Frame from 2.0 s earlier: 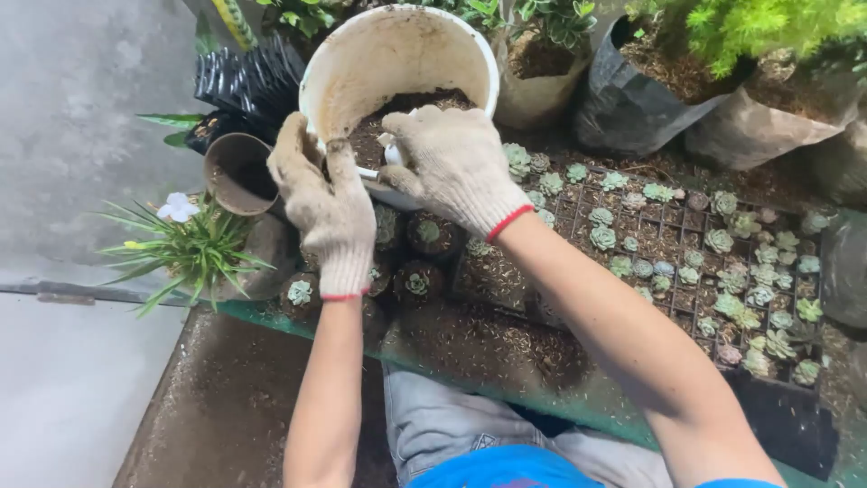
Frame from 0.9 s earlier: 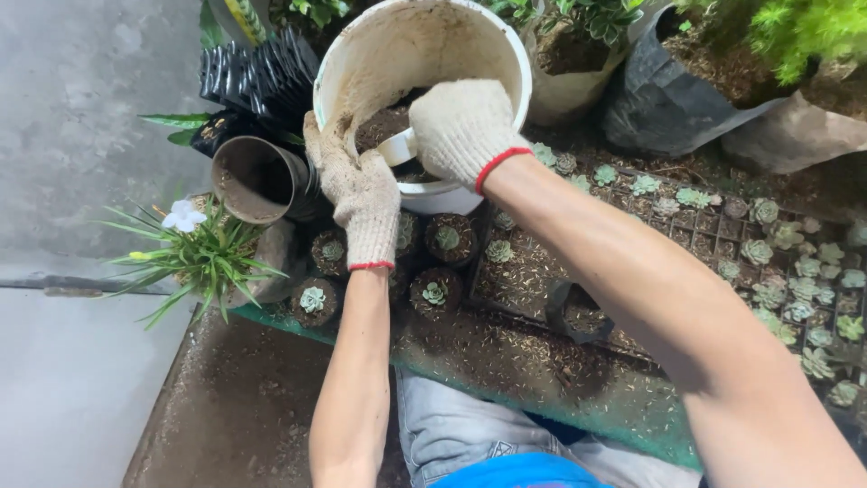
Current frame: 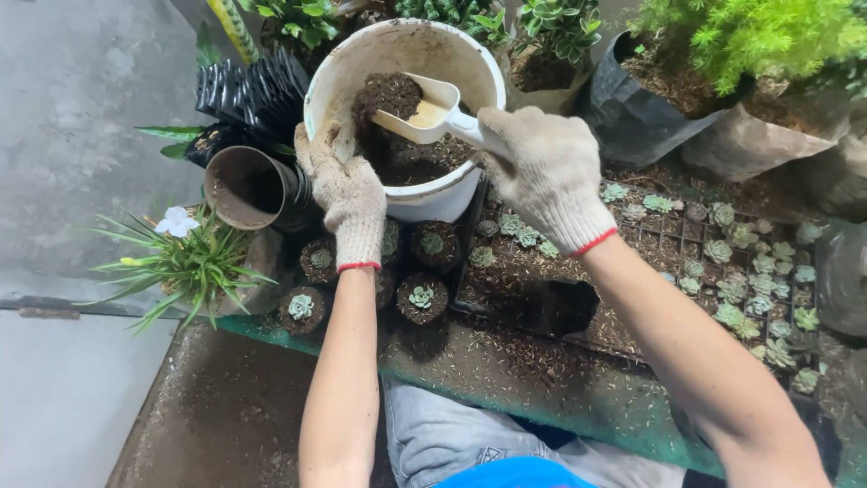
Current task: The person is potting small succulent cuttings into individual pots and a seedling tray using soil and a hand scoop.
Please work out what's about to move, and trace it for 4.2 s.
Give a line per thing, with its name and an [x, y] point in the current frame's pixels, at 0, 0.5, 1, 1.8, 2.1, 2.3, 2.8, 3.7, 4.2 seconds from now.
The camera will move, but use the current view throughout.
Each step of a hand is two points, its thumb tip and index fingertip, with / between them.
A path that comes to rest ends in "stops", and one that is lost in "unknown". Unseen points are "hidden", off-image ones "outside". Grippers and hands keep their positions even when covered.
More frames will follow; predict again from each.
white plastic hand scoop: [423, 110] [465, 144] [518, 178] [650, 299] [668, 343] [658, 343] [646, 333] [655, 327] [643, 321]
left hand: [352, 159]/[330, 124] [344, 153]/[331, 130] [360, 156]/[336, 141] [552, 310]/[533, 287] [574, 287]/[559, 258] [575, 277]/[561, 255] [558, 305]/[554, 281] [554, 305]/[558, 279] [549, 304]/[552, 278]
right hand: [484, 150]/[482, 133] [527, 214]/[525, 174] [567, 263]/[563, 206] [716, 374]/[708, 328] [747, 417]/[733, 372] [741, 414]/[724, 369] [734, 387]/[713, 344] [749, 364]/[732, 350] [741, 365]/[707, 321]

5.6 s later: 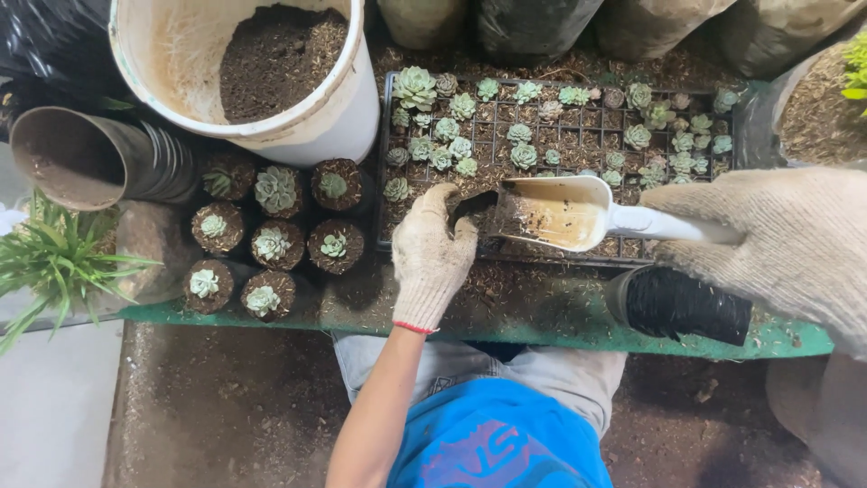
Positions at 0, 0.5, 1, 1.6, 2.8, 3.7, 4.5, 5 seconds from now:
white plastic hand scoop: [569, 213] [587, 189] [465, 38] [241, 18] [300, 23] [572, 195] [557, 235] [548, 233]
left hand: [460, 220]/[451, 187] [492, 225]/[463, 173] [367, 157]/[341, 123] [208, 97]/[161, 48] [222, 86]/[154, 60] [455, 238]/[436, 206] [468, 241]/[460, 205] [463, 241]/[458, 204]
right hand: [661, 232]/[642, 208] [676, 224]/[659, 225] [541, 91]/[533, 70] outside [373, 96]/[379, 60] [635, 257]/[635, 227] [641, 257]/[627, 228] [630, 258]/[612, 224]

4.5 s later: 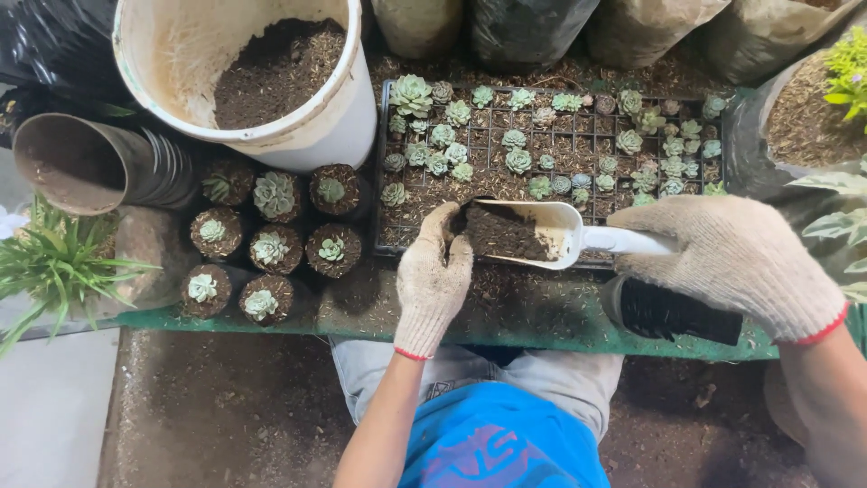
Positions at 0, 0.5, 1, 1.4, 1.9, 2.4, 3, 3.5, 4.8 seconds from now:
white plastic hand scoop: [545, 233] [536, 231] [548, 226] [539, 220] [559, 212] [494, 79] outside [247, 3] [285, 29]
left hand: [459, 241]/[451, 206] [455, 241]/[449, 205] [452, 241]/[448, 206] [452, 242]/[446, 206] [468, 233]/[431, 196] [485, 234]/[437, 185] [291, 153]/[272, 126] [215, 110]/[148, 72] [179, 74]/[126, 63]
right hand: [625, 253]/[613, 226] [614, 253]/[597, 222] [627, 247]/[619, 229] [614, 226]/[622, 216] [643, 230]/[638, 220] [588, 125]/[584, 91] [401, 22]/[404, 16] outside/[295, 2] [355, 94]/[356, 51]

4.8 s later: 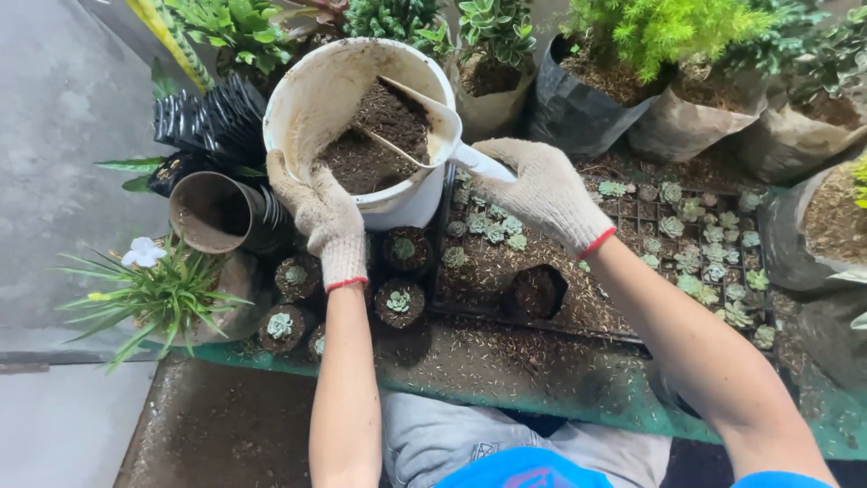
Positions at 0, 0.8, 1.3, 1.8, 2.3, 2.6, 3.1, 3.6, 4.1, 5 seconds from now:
white plastic hand scoop: [417, 129] [590, 247] [610, 315] [603, 300] [610, 298] [618, 298] [620, 294] [637, 289] [447, 125] [385, 165]
left hand: [312, 151]/[274, 141] [413, 227]/[345, 218] [530, 291]/[500, 265] [515, 295]/[508, 266] [519, 295]/[511, 268] [517, 295]/[509, 268] [519, 294]/[512, 270] [550, 305]/[507, 259] [549, 309]/[511, 264] [524, 273]/[527, 258]
right hand: [465, 178]/[464, 146] [651, 303]/[642, 281] [693, 353]/[674, 321] [680, 330]/[662, 307] [681, 324]/[679, 306] [704, 320]/[695, 309] [704, 311]/[700, 307] [731, 308]/[715, 325] [506, 175]/[489, 149] [543, 266]/[538, 252]

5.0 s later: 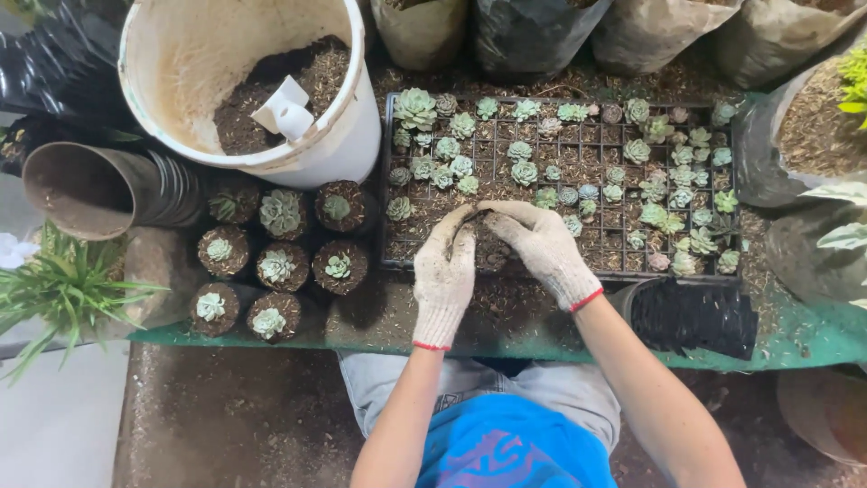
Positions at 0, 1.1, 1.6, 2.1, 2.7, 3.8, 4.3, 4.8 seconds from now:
left hand: [466, 224]/[469, 206] [466, 225]/[468, 205] [467, 247]/[455, 223] [465, 245]/[455, 223] [462, 232]/[458, 211] [472, 215]/[476, 203] [468, 241]/[468, 215] [472, 251]/[465, 209]
right hand: [488, 213]/[484, 196] [475, 217]/[476, 201] [481, 263]/[498, 205] [476, 248]/[491, 199] [513, 230]/[500, 208] [491, 219]/[485, 204] [506, 240]/[498, 209] [483, 253]/[487, 203]

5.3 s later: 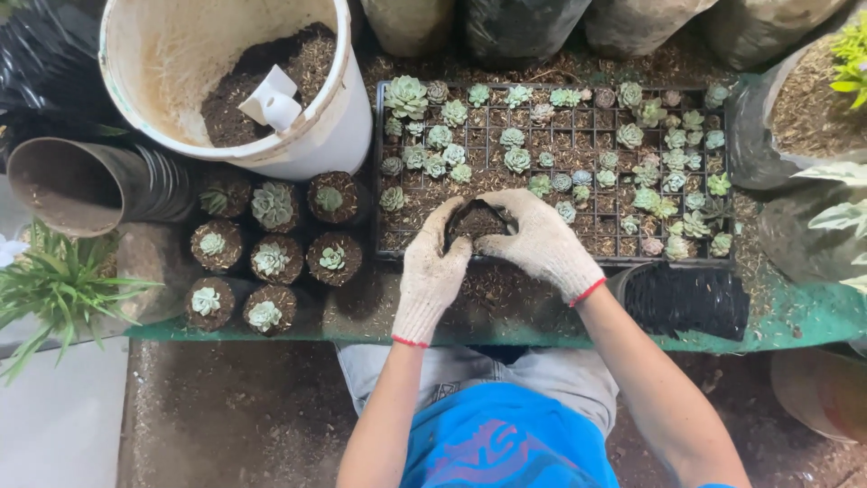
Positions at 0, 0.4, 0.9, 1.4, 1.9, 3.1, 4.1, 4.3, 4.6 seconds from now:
white plastic hand scoop: [271, 100] [271, 100] [271, 100] [271, 100] [271, 100] [271, 100] [271, 100] [256, 90] [247, 78]
left hand: [462, 238]/[459, 200] [459, 219]/[457, 194] [460, 216]/[460, 194] [462, 222]/[459, 194] [472, 231]/[457, 195] [443, 223]/[447, 221] [208, 156]/[210, 137] [128, 90]/[113, 70] [142, 66]/[125, 32]
right hand: [471, 242]/[475, 191] [478, 217]/[479, 193] [474, 215]/[472, 197] [464, 209]/[461, 195] [466, 210]/[465, 196] [455, 230]/[454, 194] [281, 124]/[278, 90] [269, 82]/[294, 77] [288, 62]/[307, 82]

